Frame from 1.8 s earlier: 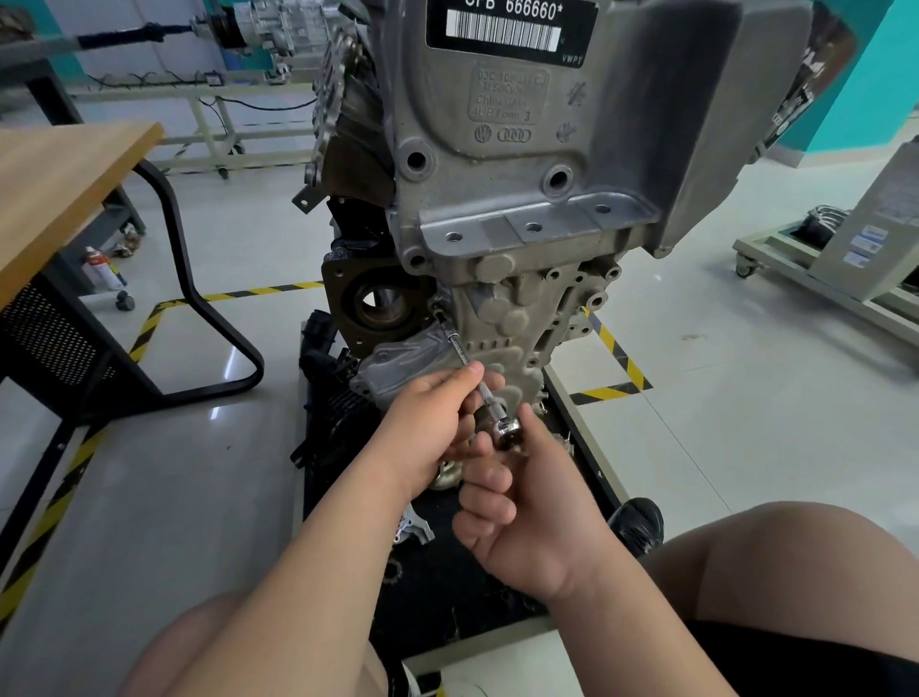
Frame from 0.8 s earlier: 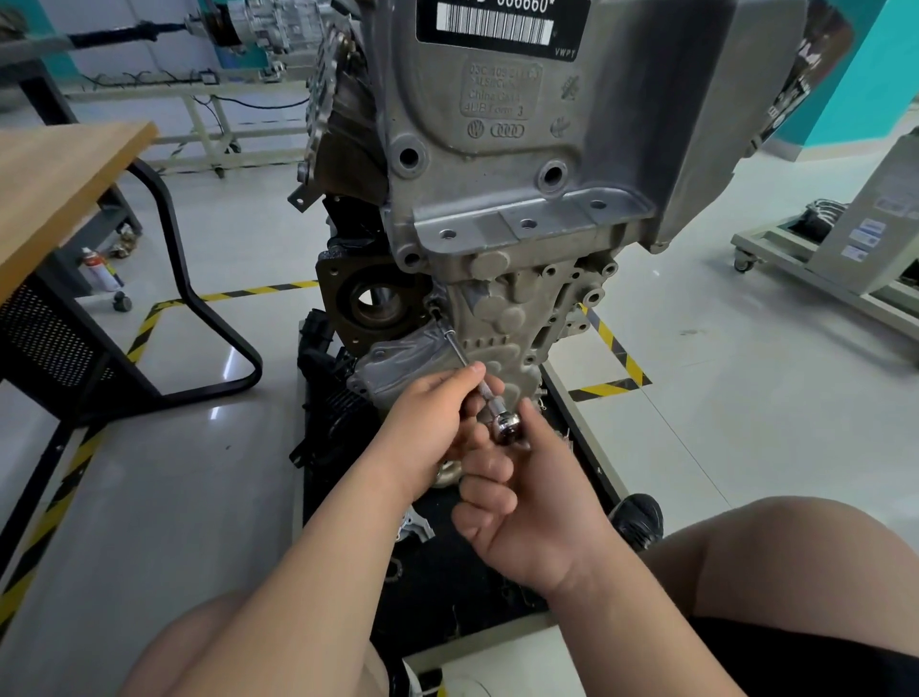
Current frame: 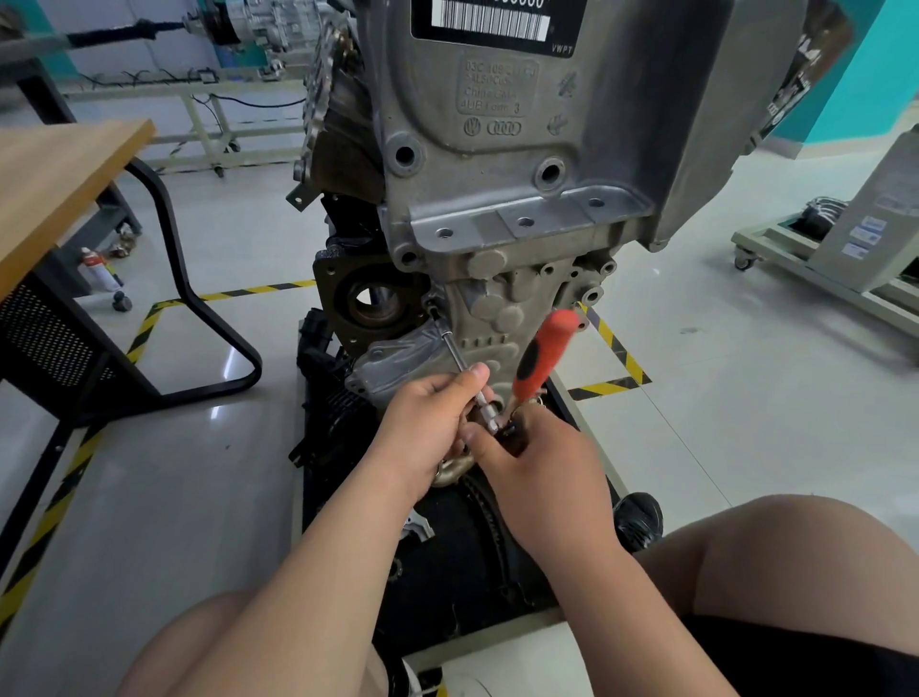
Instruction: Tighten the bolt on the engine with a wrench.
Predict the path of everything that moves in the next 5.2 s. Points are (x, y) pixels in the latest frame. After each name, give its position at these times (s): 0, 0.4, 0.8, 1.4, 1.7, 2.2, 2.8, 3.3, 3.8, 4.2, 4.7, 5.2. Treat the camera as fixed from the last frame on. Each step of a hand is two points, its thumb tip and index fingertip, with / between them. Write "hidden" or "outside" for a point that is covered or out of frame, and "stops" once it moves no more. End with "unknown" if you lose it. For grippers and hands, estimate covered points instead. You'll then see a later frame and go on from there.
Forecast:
red-handled ratchet wrench with socket extension: (510, 411) (496, 428) (525, 417) (499, 426) (494, 425) (518, 410) (494, 430) (521, 410) (496, 428) (530, 417) (498, 431) (528, 412)
right hand: (464, 423)/(500, 453) (506, 402)/(475, 433) (485, 395)/(478, 466) (510, 398)/(473, 431) (506, 389)/(464, 438) (467, 414)/(498, 454) (509, 395)/(468, 447) (468, 416)/(507, 444) (513, 401)/(480, 446) (490, 394)/(467, 457) (511, 397)/(473, 446) (490, 391)/(479, 466)

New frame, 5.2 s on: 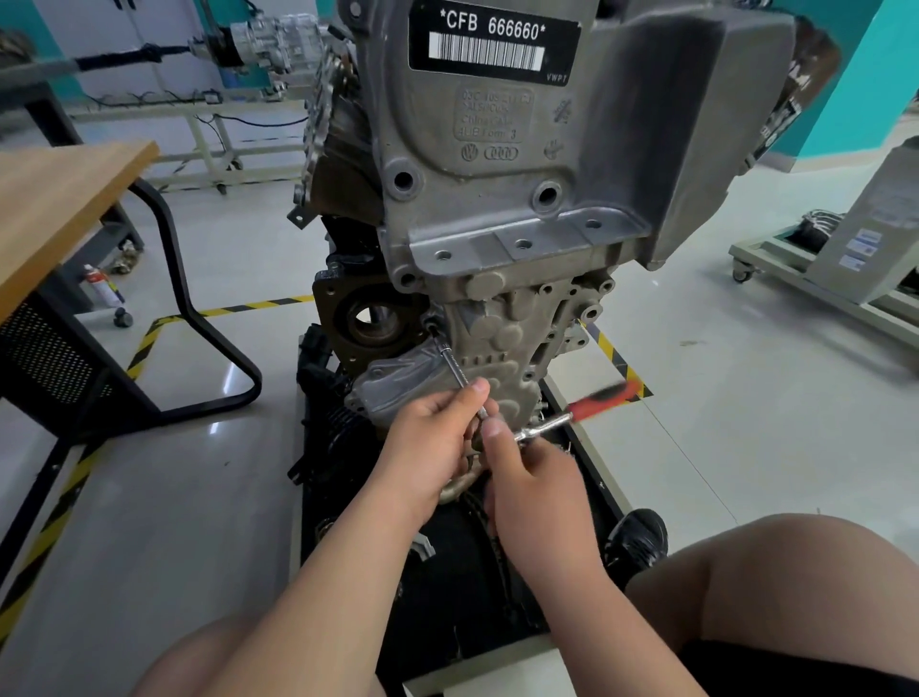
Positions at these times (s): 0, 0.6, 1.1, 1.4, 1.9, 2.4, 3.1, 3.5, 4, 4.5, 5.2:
red-handled ratchet wrench with socket extension: (528, 433) (472, 455) (518, 430) (530, 426) (488, 445) (521, 425) (503, 417) (487, 430) (497, 419) (538, 431) (535, 430)
left hand: (488, 378)/(503, 411) (466, 372)/(497, 402) (468, 378)/(498, 403) (468, 373)/(494, 402) (467, 373)/(493, 402) (466, 374)/(490, 405) (472, 373)/(495, 400) (462, 374)/(493, 404) (468, 377)/(492, 403) (468, 385)/(500, 406) (463, 375)/(482, 406)
right hand: (490, 412)/(480, 488) (475, 421)/(438, 456) (477, 424)/(477, 463) (487, 412)/(460, 455) (497, 409)/(455, 456) (478, 413)/(453, 441) (467, 418)/(479, 426) (494, 414)/(461, 417) (465, 418)/(477, 429) (492, 408)/(462, 445) (480, 401)/(447, 430)

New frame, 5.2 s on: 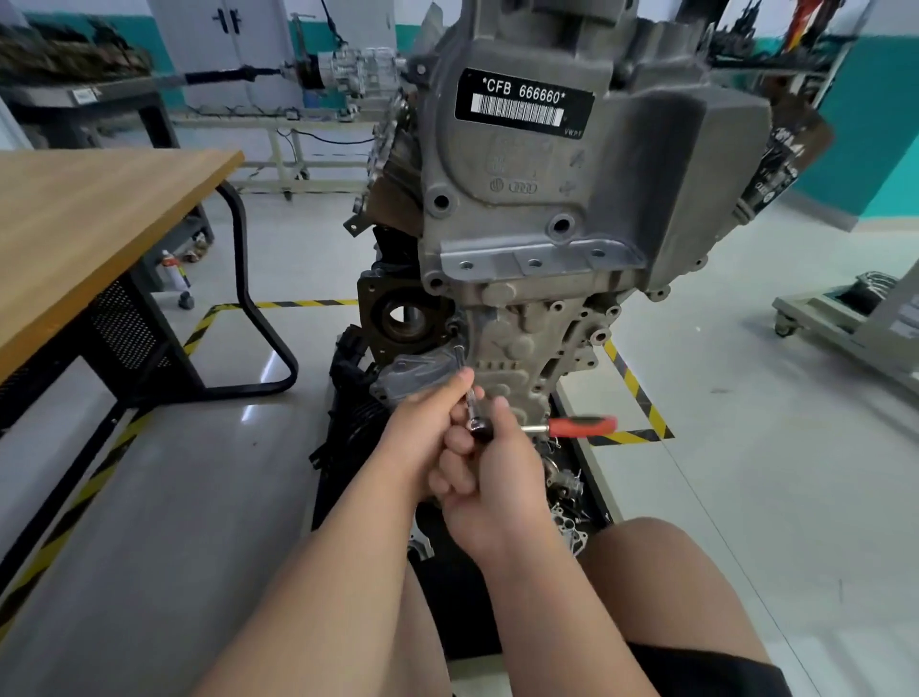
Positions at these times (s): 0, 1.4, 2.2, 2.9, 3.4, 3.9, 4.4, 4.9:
red-handled ratchet wrench with socket extension: (530, 428) (497, 427) (519, 415) (477, 416) (502, 399) (517, 405) (469, 416) (480, 380)
left hand: (474, 373)/(486, 401) (478, 376)/(502, 399) (481, 374)/(497, 396) (483, 376)/(498, 397) (482, 372)/(498, 392) (463, 373)/(478, 416) (437, 452)/(460, 416) (451, 438)/(458, 404)
right hand: (485, 396)/(452, 414) (500, 416)/(475, 410) (488, 394)/(470, 424) (462, 411)/(477, 402) (476, 383)/(468, 404) (487, 385)/(451, 419) (461, 415)/(476, 411) (456, 365)/(453, 408)

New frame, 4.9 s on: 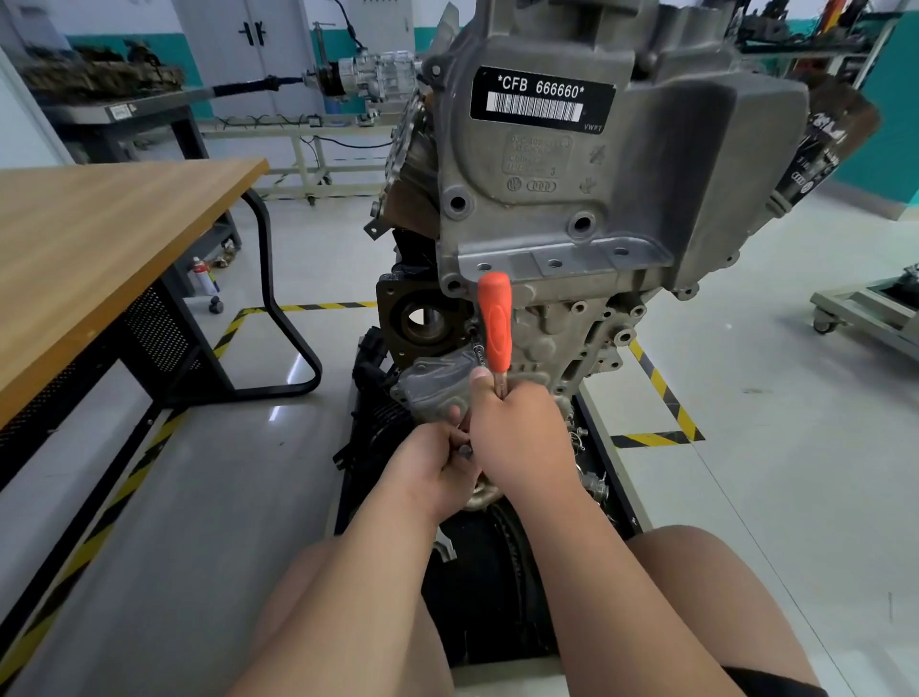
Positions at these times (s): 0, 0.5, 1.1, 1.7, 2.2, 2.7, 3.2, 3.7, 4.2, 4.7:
red-handled ratchet wrench with socket extension: (500, 384) (529, 390) (621, 452) (646, 486) (641, 492) (701, 471) outside outside outside outside
small metal bolt: hidden hidden (469, 410) (494, 429) (498, 428) (518, 364) (697, 82) outside outside outside
left hand: (472, 442)/(478, 407) (471, 419)/(482, 423) (470, 428)/(477, 418) (495, 408)/(493, 421) (494, 409)/(494, 408) (510, 337)/(518, 335) (690, 52)/(695, 82) (684, 12)/outside (714, 9)/outside (709, 21)/outside
right hand: (475, 369)/(473, 412) (475, 385)/(488, 413) (580, 437)/(569, 461) (619, 470)/(595, 481) (619, 480)/(591, 485) (659, 451)/(631, 454) outside/(891, 198) outside outside outside

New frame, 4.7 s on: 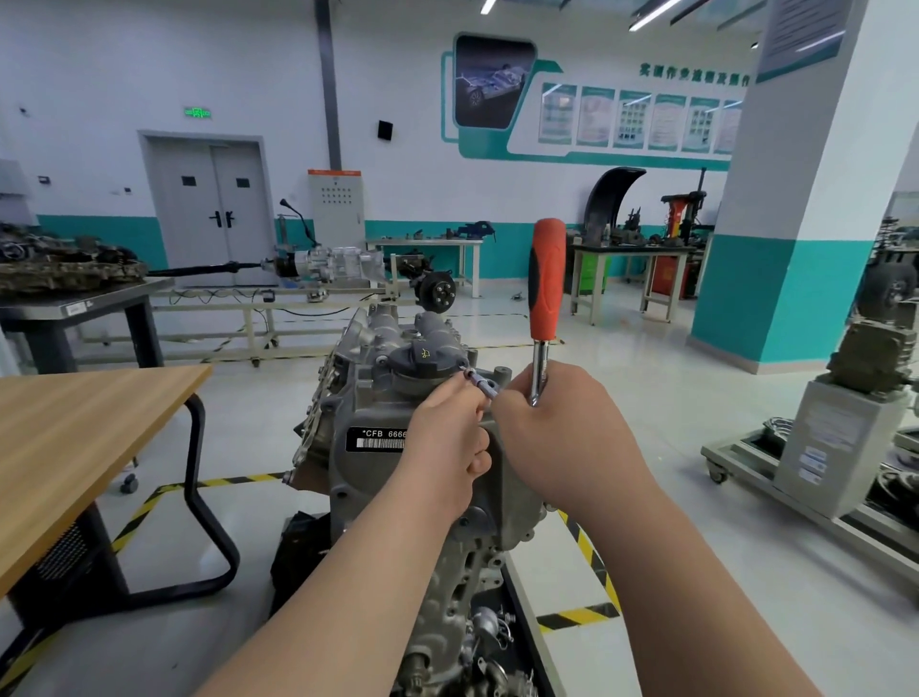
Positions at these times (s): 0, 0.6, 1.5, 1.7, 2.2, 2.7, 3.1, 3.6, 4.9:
red-handled ratchet wrench with socket extension: (537, 388) (532, 404) (515, 406) (496, 431) (518, 462) (505, 415) (549, 424) (519, 453) (516, 473)
left hand: (483, 401)/(469, 363) (491, 404)/(482, 363) (483, 400)/(501, 409) (475, 408)/(489, 422) (476, 390)/(504, 412) (490, 389)/(502, 407) (480, 391)/(513, 414) (483, 396)/(509, 414) (484, 406)/(504, 428)
right hand: (508, 394)/(523, 418) (502, 405)/(503, 419) (495, 397)/(495, 414) (469, 427)/(471, 428) (496, 428)/(488, 413) (487, 420)/(515, 431) (520, 409)/(494, 436) (526, 418)/(482, 438) (520, 443)/(481, 448)

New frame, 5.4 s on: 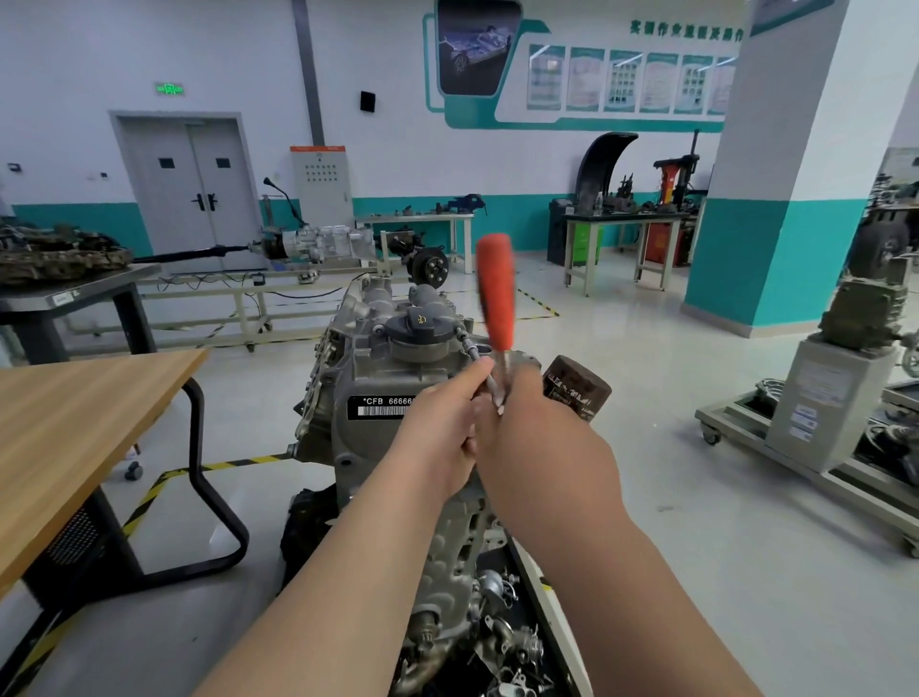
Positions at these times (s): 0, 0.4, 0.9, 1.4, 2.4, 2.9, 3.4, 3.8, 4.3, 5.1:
red-handled ratchet wrench with socket extension: (501, 391) (511, 423) (504, 429) (514, 397) (536, 399) (546, 402) (513, 421) (519, 376) (517, 413) (516, 373)
right hand: (491, 388)/(511, 377) (518, 394)/(482, 397) (510, 400)/(474, 417) (488, 386)/(496, 398) (490, 393)/(502, 447) (516, 377)/(481, 417) (524, 390)/(476, 429) (482, 381)/(515, 416) (526, 385)/(486, 382) (497, 364)/(522, 368)

